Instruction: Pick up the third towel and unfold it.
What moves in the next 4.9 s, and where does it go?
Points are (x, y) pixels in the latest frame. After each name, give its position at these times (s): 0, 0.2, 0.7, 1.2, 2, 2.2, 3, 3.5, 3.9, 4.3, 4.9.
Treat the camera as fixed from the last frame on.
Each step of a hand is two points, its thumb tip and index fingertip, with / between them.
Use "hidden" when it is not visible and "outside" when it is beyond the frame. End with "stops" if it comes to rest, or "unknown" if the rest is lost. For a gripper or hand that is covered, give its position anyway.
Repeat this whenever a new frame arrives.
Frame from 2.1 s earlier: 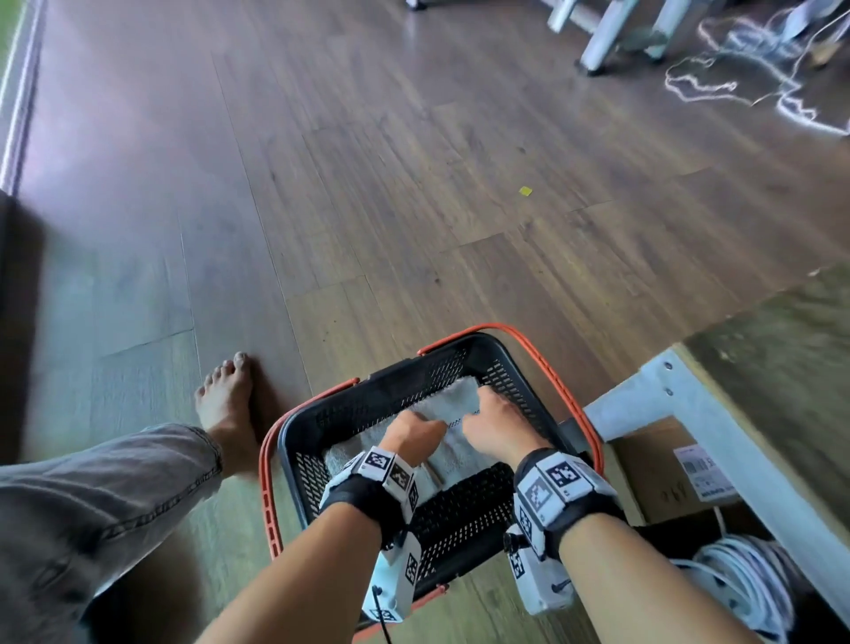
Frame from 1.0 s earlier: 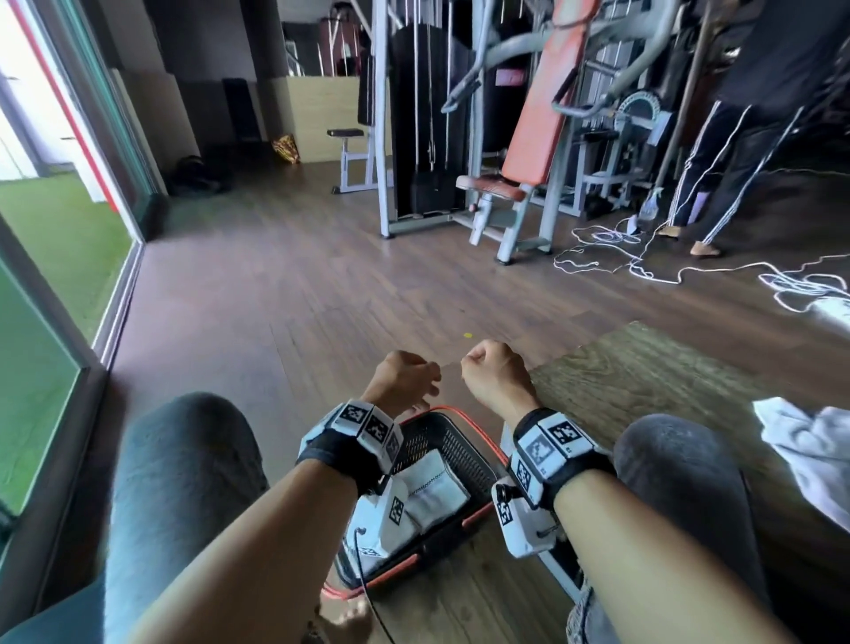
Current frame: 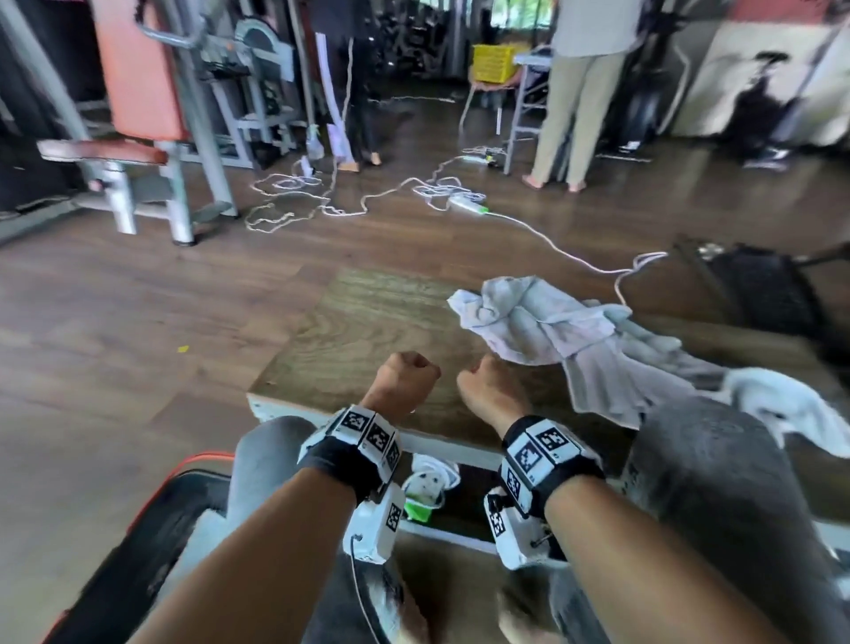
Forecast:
grey towel with checkered stripe: (511, 319) (511, 319) (511, 319) (567, 336) (515, 293) (502, 332) (520, 432) (497, 241) (485, 243) (477, 247) (489, 328)
left hand: (437, 370)/(437, 382) (479, 374)/(481, 380) (533, 392)/(524, 371) (541, 368)/(536, 362) (410, 243)/(400, 261) (435, 284)/(427, 317) (522, 397)/(499, 410) (461, 193)/(453, 208) (429, 198)/(431, 209) (422, 201)/(407, 221) (405, 329)/(381, 346)
right hand: (466, 375)/(477, 367) (519, 382)/(530, 378) (555, 413)/(539, 399) (556, 384)/(553, 379) (648, 287)/(638, 265) (609, 324)/(602, 342) (545, 410)/(548, 425) (558, 236)/(542, 231) (566, 228)/(559, 239) (561, 240)/(554, 237) (586, 362)/(590, 381)

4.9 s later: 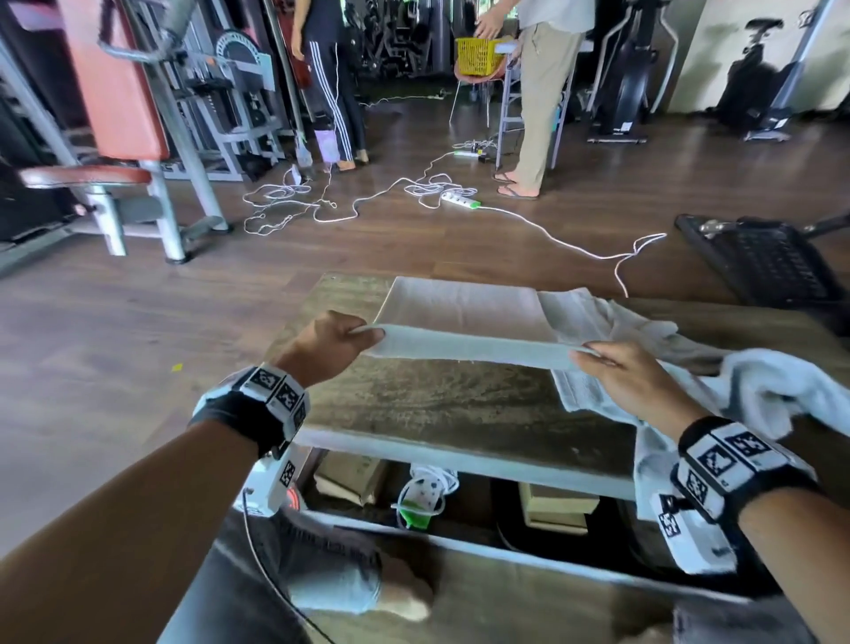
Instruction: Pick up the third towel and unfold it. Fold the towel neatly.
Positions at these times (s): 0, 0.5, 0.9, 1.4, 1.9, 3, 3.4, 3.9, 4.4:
grey towel with checkered stripe: (467, 325) (469, 419) (468, 398) (463, 363) (462, 369) (496, 398) (500, 400) stops
left hand: (377, 332)/(350, 352) (355, 407)/(362, 415) (364, 345)/(360, 370) (393, 278)/(386, 288) (397, 296)/(391, 298) (470, 319)/(473, 306) (538, 351)/(524, 332) (538, 342)/(532, 338) (533, 329)/(535, 324)
right hand: (569, 355)/(575, 375) (600, 426)/(590, 433) (587, 341)/(580, 350) (538, 285)/(542, 294) (519, 294)/(520, 292) (553, 342)/(546, 331) (544, 337)/(527, 330) (558, 321)/(560, 308) (548, 330)/(546, 320)

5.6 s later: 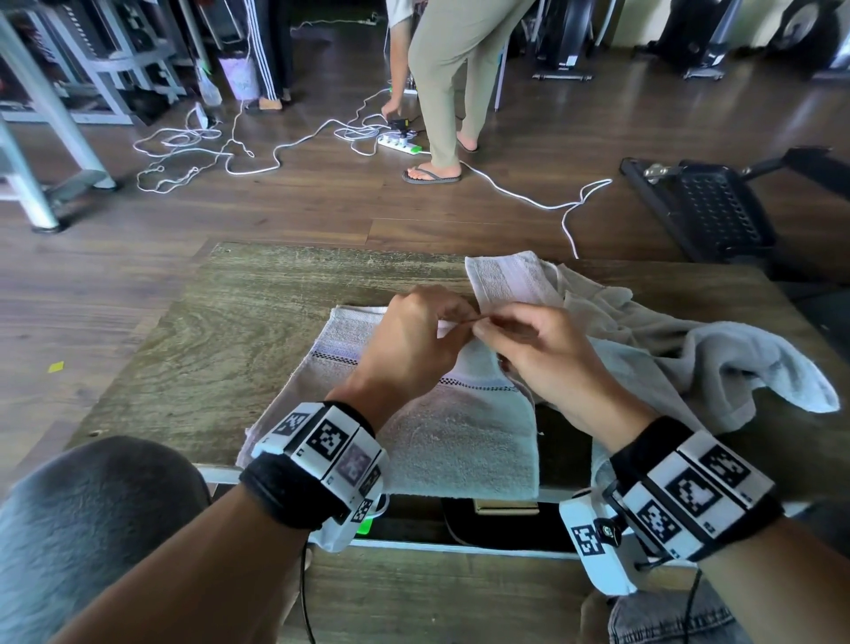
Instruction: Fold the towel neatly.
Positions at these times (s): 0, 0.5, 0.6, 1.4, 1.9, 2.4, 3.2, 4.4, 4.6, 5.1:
grey towel with checkered stripe: (432, 418) (434, 417) (432, 417) (435, 417) (451, 397) (447, 408) (443, 408) (432, 390) (394, 338) (357, 296)
left hand: (477, 324)/(475, 323) (476, 330)/(472, 324) (474, 337)/(471, 327) (481, 334)/(474, 330) (428, 324)/(419, 317) (379, 324)/(376, 326) (348, 335)/(337, 323) (290, 310)/(286, 318) (211, 224)/(206, 238) (112, 292)/(134, 304)
right hand: (477, 326)/(473, 324) (483, 320)/(483, 320) (484, 320)/(481, 320) (483, 326)/(480, 325) (555, 283)/(550, 283) (571, 326)/(569, 324) (576, 322)/(573, 317) (571, 268)/(564, 265) (543, 189)/(536, 187) (542, 270)/(536, 265)

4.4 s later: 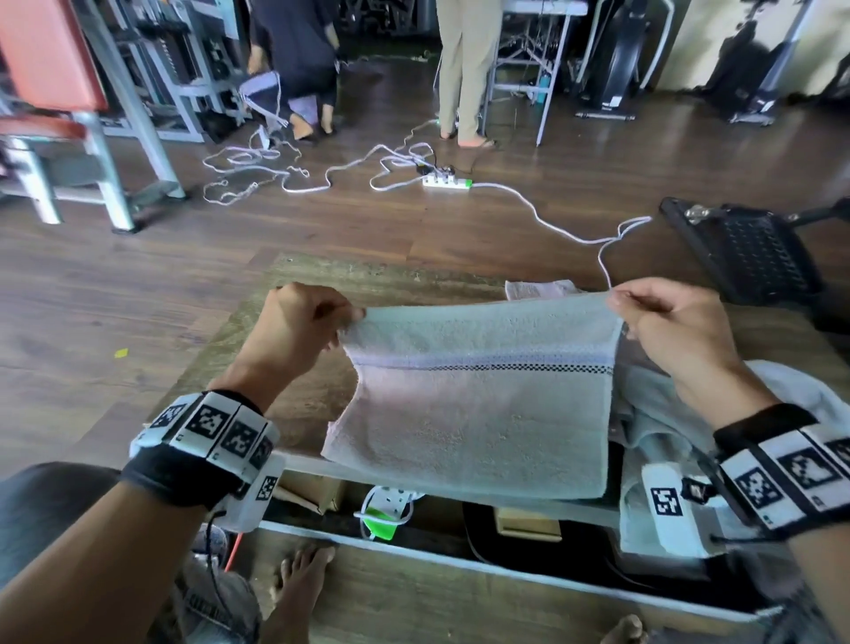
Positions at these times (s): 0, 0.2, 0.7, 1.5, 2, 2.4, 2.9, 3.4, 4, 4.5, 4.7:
grey towel with checkered stripe: (475, 396) (447, 345) (426, 303) (404, 442) (412, 439) (415, 407) (417, 408) (416, 364) (409, 422) stops
left hand: (357, 313)/(352, 320) (307, 235)/(299, 247) (233, 284)/(249, 295) (258, 459)/(266, 461) (275, 431)/(284, 432) (310, 349)/(309, 353) (317, 362)/(313, 360) (305, 316)/(295, 316) (281, 461)/(275, 443) (304, 443)/(272, 470) (311, 439)/(286, 467)
right hand: (611, 296)/(606, 293) (590, 224)/(585, 222) (587, 294)/(584, 289) (537, 431)/(540, 440) (533, 421)/(531, 430) (515, 355)/(521, 368) (502, 360)/(501, 368) (539, 313)/(535, 319) (545, 447)/(541, 448) (529, 441)/(557, 470) (513, 445)/(545, 470)

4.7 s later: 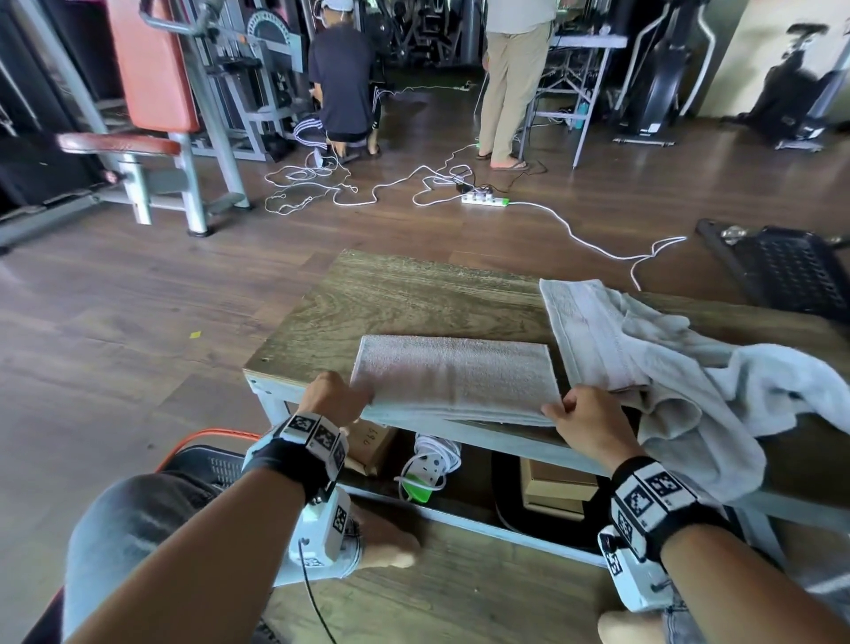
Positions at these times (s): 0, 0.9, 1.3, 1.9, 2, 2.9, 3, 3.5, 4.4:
left hand: (374, 387)/(352, 411) (386, 361)/(348, 386) (368, 383)/(351, 383) (440, 372)/(437, 366) (456, 363)/(459, 344) (459, 365)/(443, 334) (454, 364)/(435, 333) (432, 362)/(408, 332) (385, 355)/(362, 338)
right hand: (542, 404)/(569, 424) (556, 387)/(567, 401) (564, 384)/(574, 394) (501, 377)/(504, 378) (477, 370)/(479, 357) (481, 370)/(494, 339) (485, 370)/(498, 340) (500, 369)/(519, 343) (504, 370)/(524, 342)

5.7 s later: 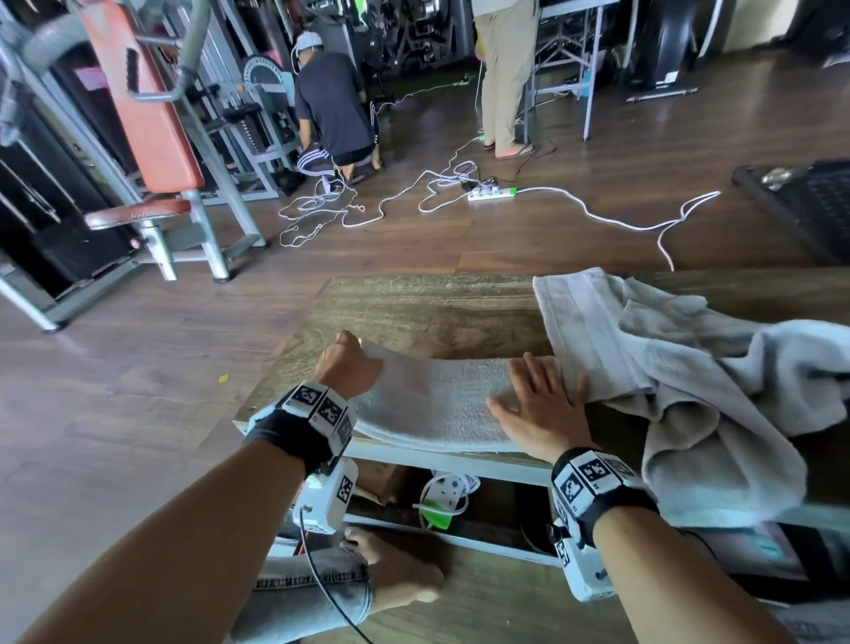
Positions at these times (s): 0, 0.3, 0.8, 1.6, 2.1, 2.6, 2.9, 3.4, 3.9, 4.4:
grey towel with checkered stripe: (449, 400) (479, 391) (512, 391) (506, 387) (502, 384) (502, 385) (501, 383) (503, 385) (519, 390) (484, 375)
left hand: (381, 365)/(354, 354) (492, 316)/(465, 293) (526, 413)/(510, 371) (568, 410)/(576, 395) (558, 421)/(576, 390) (545, 389)/(557, 396) (554, 387)/(563, 379) (564, 422)/(564, 387) (550, 413)/(546, 380) (541, 418)/(528, 362)
right hand: (492, 394)/(511, 357) (525, 354)/(504, 368) (546, 404)/(541, 385) (573, 409)/(559, 405) (557, 393)/(573, 422) (558, 405)/(553, 420) (555, 426)/(552, 424) (566, 399)/(568, 426) (585, 420)/(583, 428) (500, 359)/(496, 356)

